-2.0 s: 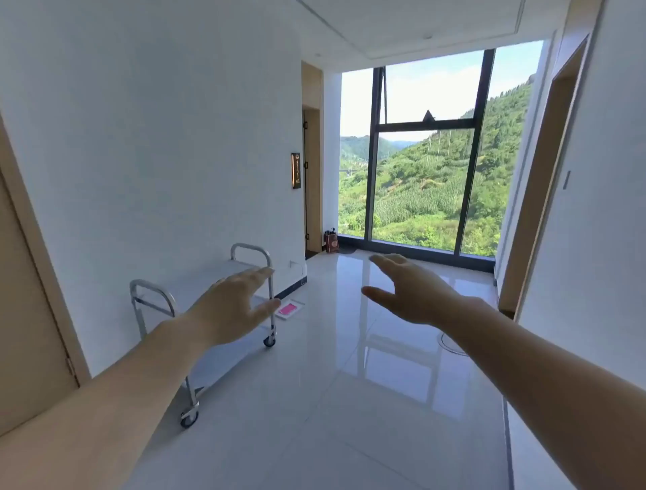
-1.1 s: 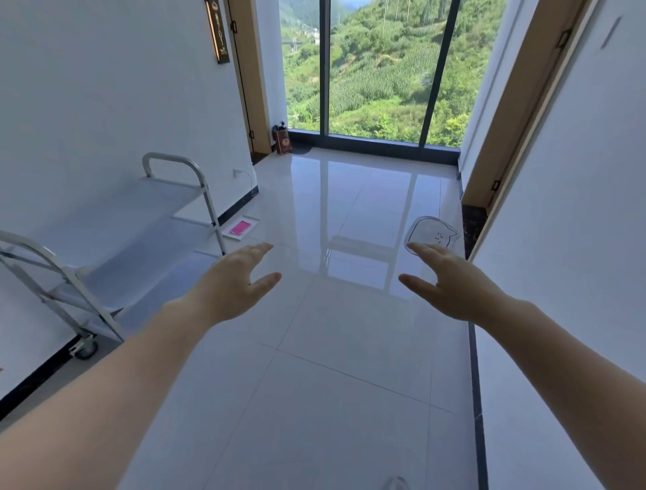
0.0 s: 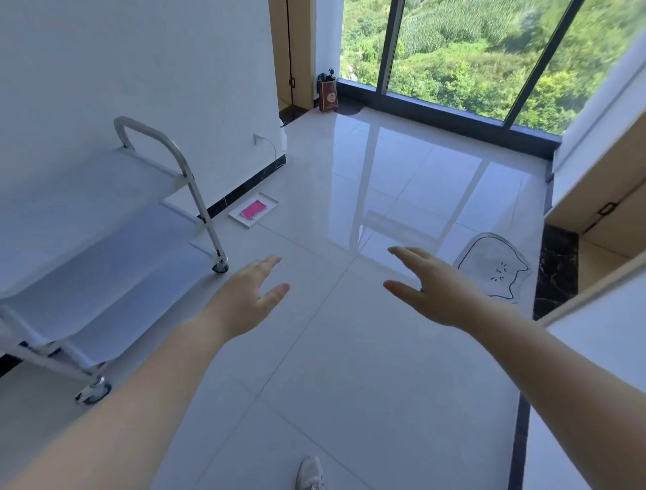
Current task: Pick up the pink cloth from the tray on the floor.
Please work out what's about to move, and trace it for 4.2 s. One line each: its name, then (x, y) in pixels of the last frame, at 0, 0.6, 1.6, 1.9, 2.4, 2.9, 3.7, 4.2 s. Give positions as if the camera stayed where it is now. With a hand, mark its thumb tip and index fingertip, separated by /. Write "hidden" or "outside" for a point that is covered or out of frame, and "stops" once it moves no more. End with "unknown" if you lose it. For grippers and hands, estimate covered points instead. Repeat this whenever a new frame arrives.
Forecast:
left hand: (285, 283)/(279, 253) (338, 186)/(328, 174) (287, 113)/(278, 109) (284, 106)/(275, 103) (277, 94)/(266, 94) (238, 96)/(229, 97) (233, 140)/(226, 142) (242, 188)/(236, 188)
right hand: (387, 281)/(390, 245) (414, 171)/(413, 157) (328, 101)/(325, 95) (313, 90)/(308, 85) (291, 79)/(282, 76) (255, 83)/(247, 82) (242, 128)/(234, 130) (252, 186)/(248, 189)

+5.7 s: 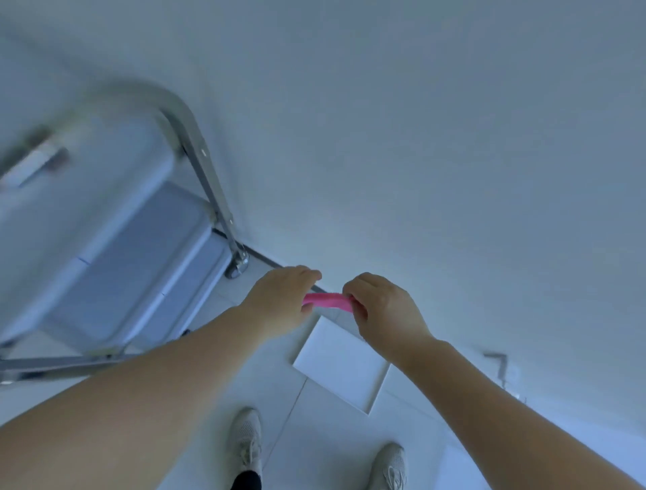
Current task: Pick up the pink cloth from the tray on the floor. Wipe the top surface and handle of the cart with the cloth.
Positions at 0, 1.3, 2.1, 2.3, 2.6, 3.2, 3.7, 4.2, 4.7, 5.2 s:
pink cloth: (329, 301) hidden outside outside outside outside outside (66, 268) (129, 193) outside

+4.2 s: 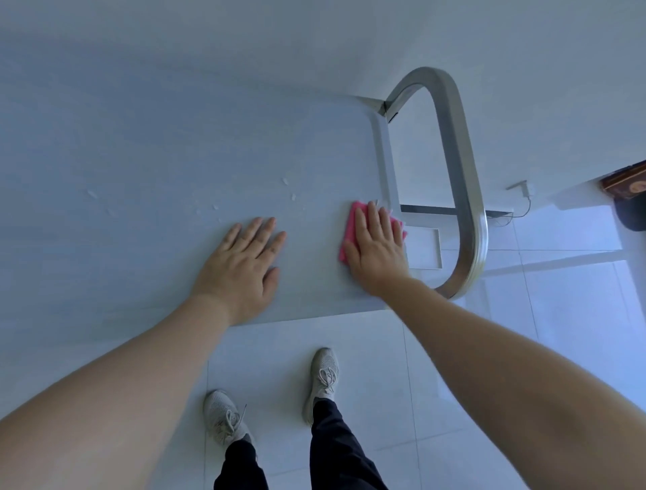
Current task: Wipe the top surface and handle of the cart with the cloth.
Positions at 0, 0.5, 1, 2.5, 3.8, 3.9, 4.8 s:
pink cloth: (372, 234) (364, 169) (336, 277) (344, 112) (281, 275) (278, 272) (288, 110)
left hand: (276, 266)/(278, 231) (275, 265)/(279, 230) (273, 266)/(276, 232) (209, 263)/(209, 233) (201, 261)/(201, 228) (200, 261)/(199, 230) (199, 262)/(205, 231)
right hand: (348, 239)/(362, 208) (343, 170)/(356, 145) (313, 288)/(316, 251) (326, 114)/(332, 87) (272, 295)/(253, 263) (271, 292)/(250, 260) (269, 114)/(266, 83)

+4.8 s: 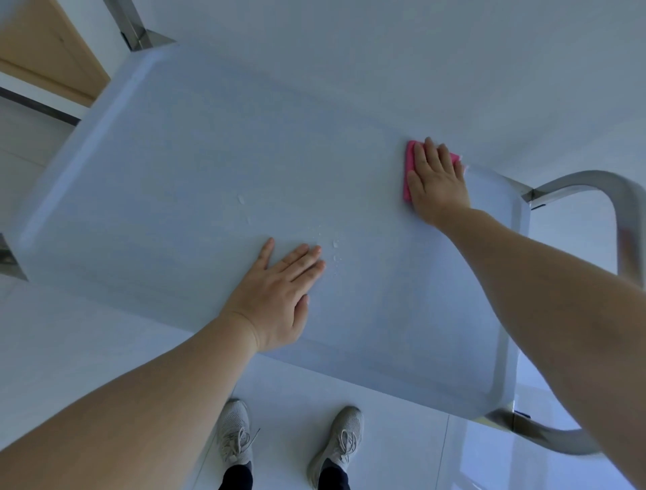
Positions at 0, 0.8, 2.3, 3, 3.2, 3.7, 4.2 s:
pink cloth: (432, 174) (367, 273) (358, 204) (363, 147) (334, 183) (280, 307) (273, 314)
left hand: (304, 295)/(316, 264) (273, 288)/(277, 261) (232, 263)/(248, 231) (229, 260)/(246, 231) (226, 256)/(247, 230) (222, 256)/(246, 230) (133, 232)/(163, 203)
right hand: (412, 172)/(419, 144) (349, 281)/(344, 242) (339, 208)/(337, 176) (341, 149)/(343, 118) (315, 186)/(313, 152) (254, 316)/(261, 271) (250, 321)/(258, 276)

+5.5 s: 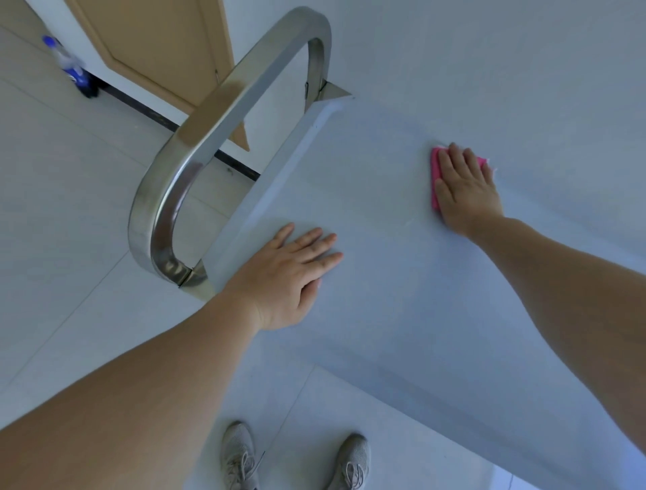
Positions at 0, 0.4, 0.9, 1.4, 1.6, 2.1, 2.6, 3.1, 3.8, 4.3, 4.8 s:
pink cloth: (460, 181) (422, 216) (359, 338) (355, 341) (344, 329) (357, 264) (398, 148) (366, 166) (311, 308) (311, 242) (341, 124)
left hand: (318, 275)/(340, 245) (316, 273)/(340, 247) (312, 270)/(330, 241) (276, 254)/(293, 221) (274, 252)/(290, 220) (273, 252)/(290, 222) (270, 250)/(288, 223) (266, 246)/(282, 215) (245, 277)/(260, 242) (225, 324)/(253, 287) (215, 337)/(249, 307)
right hand: (438, 181)/(443, 151) (402, 220)/(400, 186) (337, 352)/(336, 304) (331, 353)/(332, 303) (319, 339)/(321, 291) (334, 267)/(334, 229) (377, 149)/(378, 120) (344, 167)/(346, 136) (289, 315)/(288, 269) (291, 251)/(292, 211) (320, 127)/(326, 99)

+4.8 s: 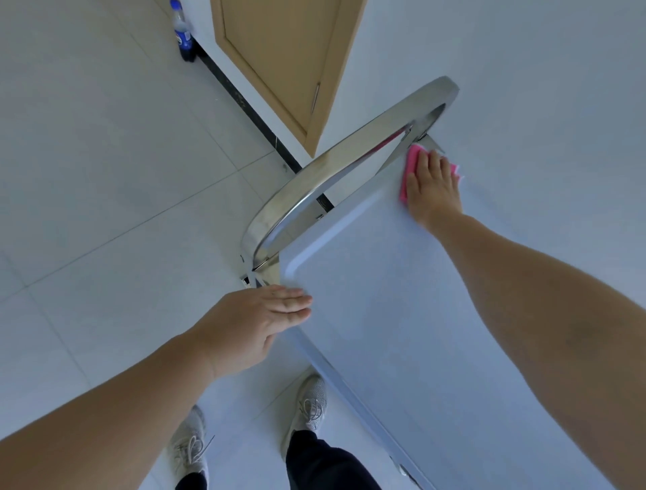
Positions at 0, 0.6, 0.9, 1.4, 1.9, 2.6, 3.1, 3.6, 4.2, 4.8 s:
pink cloth: (430, 177) (382, 201) (366, 222) (298, 286) (309, 307) (264, 273) (353, 371) (442, 459) outside outside
left hand: (269, 327)/(310, 312) (273, 329)/(310, 309) (214, 379)/(251, 354) (178, 378)/(216, 354) (124, 407)/(166, 388) (188, 472)/(219, 439) outside outside outside outside
right hand: (412, 173)/(423, 150) (364, 204)/(369, 172) (346, 228)/(350, 191) (275, 305)/(279, 259) (302, 336)/(285, 292) (249, 311)/(231, 268) (335, 400)/(316, 359) (421, 489)/(402, 442) outside outside

